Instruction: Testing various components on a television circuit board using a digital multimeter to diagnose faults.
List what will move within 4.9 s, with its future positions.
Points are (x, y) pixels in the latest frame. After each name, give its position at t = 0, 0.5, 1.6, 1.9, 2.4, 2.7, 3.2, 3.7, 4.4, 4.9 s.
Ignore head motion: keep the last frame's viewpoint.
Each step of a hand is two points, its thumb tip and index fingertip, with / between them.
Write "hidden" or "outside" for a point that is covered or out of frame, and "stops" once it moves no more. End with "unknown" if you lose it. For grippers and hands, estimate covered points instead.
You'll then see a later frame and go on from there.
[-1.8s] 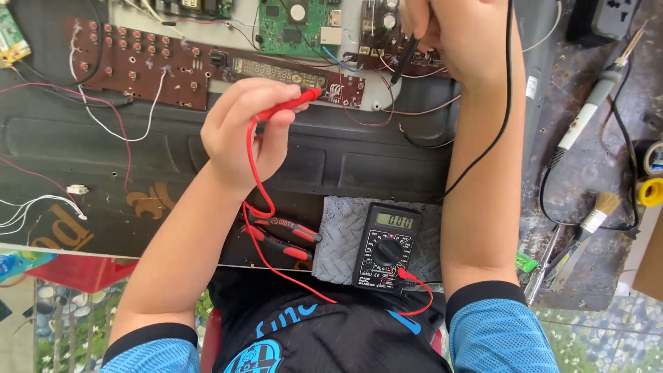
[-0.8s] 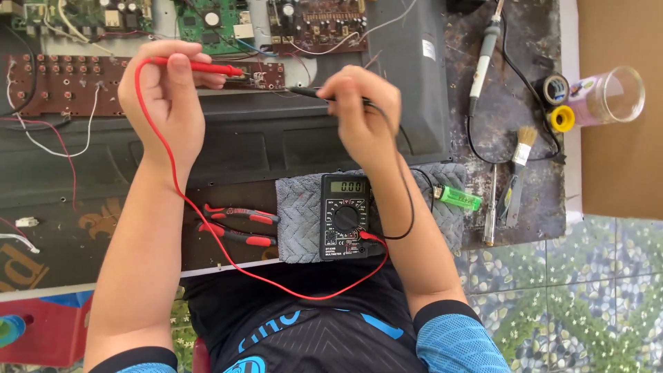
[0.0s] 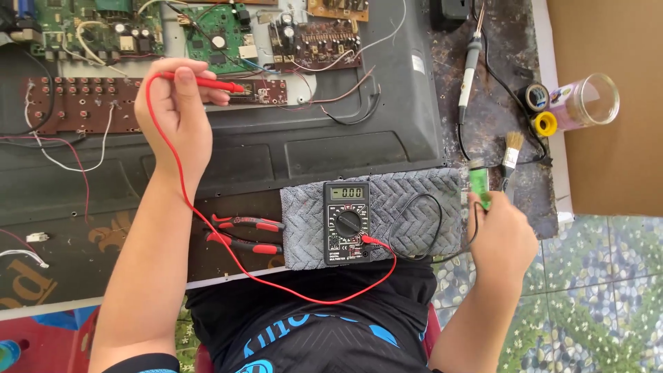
red multimeter probe: (208, 83) (215, 86) (227, 82) (231, 86) (272, 68) (250, 77) (277, 65) (282, 71) stops
black multimeter probe: (361, 118) (384, 126) (360, 71) (358, 68) (349, 54) (348, 58) (343, 61) stops
left hand: (181, 69)/(202, 72) (195, 72)/(215, 80) (202, 61)/(224, 72) (216, 70)/(235, 79) (249, 67)/(265, 64) (201, 61)/(227, 62) (270, 62)/(281, 56) (280, 66)/(288, 67) stops
right hand: (476, 195)/(485, 203) (403, 96)/(375, 114) (358, 39)/(349, 73) (368, 40)/(351, 75) (348, 48)/(348, 37) (353, 47)/(351, 30) (342, 51)/(340, 39) (342, 51)/(342, 53) stops

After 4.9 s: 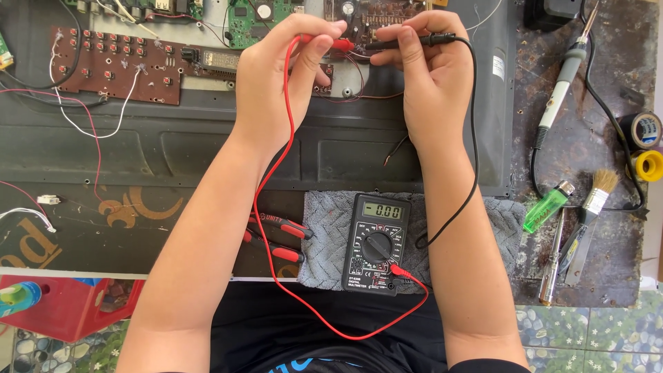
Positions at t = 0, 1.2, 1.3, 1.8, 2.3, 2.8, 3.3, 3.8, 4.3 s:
right hand: (406, 27)/(406, 33) (404, 25)/(404, 33) (400, 27)/(398, 35) (398, 28)/(396, 37) (401, 28)/(403, 34) (405, 29)/(413, 18) (396, 26)/(392, 36) (397, 23)/(392, 27) (412, 16)/(416, 11)

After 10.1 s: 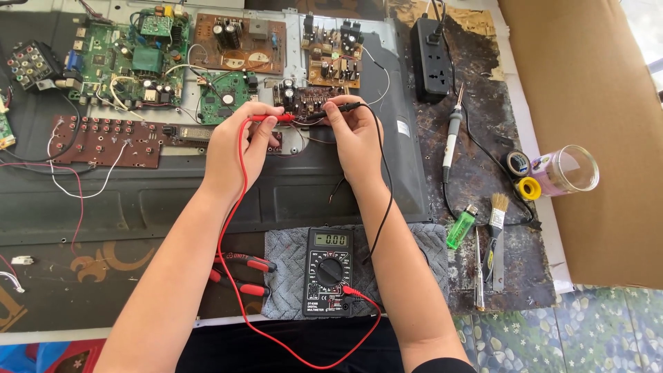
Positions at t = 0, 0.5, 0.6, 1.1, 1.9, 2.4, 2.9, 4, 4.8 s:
black multimeter probe: (335, 110) (336, 111) (341, 111) (334, 110) (330, 111) (329, 112) (329, 113) (320, 118) (384, 113)
right hand: (329, 104)/(329, 101) (331, 103)/(333, 102) (337, 102)/(339, 101) (333, 103)/(335, 96) (327, 108)/(326, 98) (325, 108)/(324, 101) (325, 108)/(323, 101) (317, 113)/(313, 107) (394, 98)/(386, 92)

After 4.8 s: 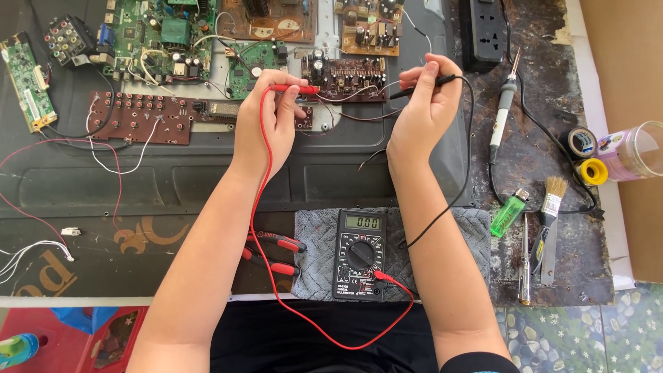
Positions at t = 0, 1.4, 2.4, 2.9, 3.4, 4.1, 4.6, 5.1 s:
black multimeter probe: (423, 86) (412, 85) (406, 85) (407, 86) (408, 88) stops
right hand: (436, 68)/(426, 61) (421, 67)/(408, 64) (408, 68)/(396, 66) (411, 69)/(399, 68) (413, 70)/(401, 71) (418, 71)/(402, 74) stops

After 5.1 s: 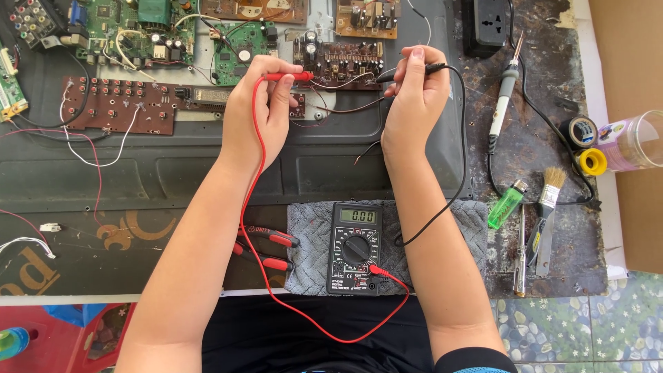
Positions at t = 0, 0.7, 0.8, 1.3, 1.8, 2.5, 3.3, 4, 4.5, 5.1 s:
black multimeter probe: (411, 72) (411, 73) (411, 72) (412, 72) (412, 72) (399, 70) (398, 66) (402, 68) stops
right hand: (421, 53)/(403, 56) (419, 53)/(403, 57) (419, 53)/(404, 57) (421, 52)/(406, 55) (419, 54)/(405, 56) (401, 51)/(392, 57) (397, 48)/(389, 54) (406, 49)/(396, 56) stops

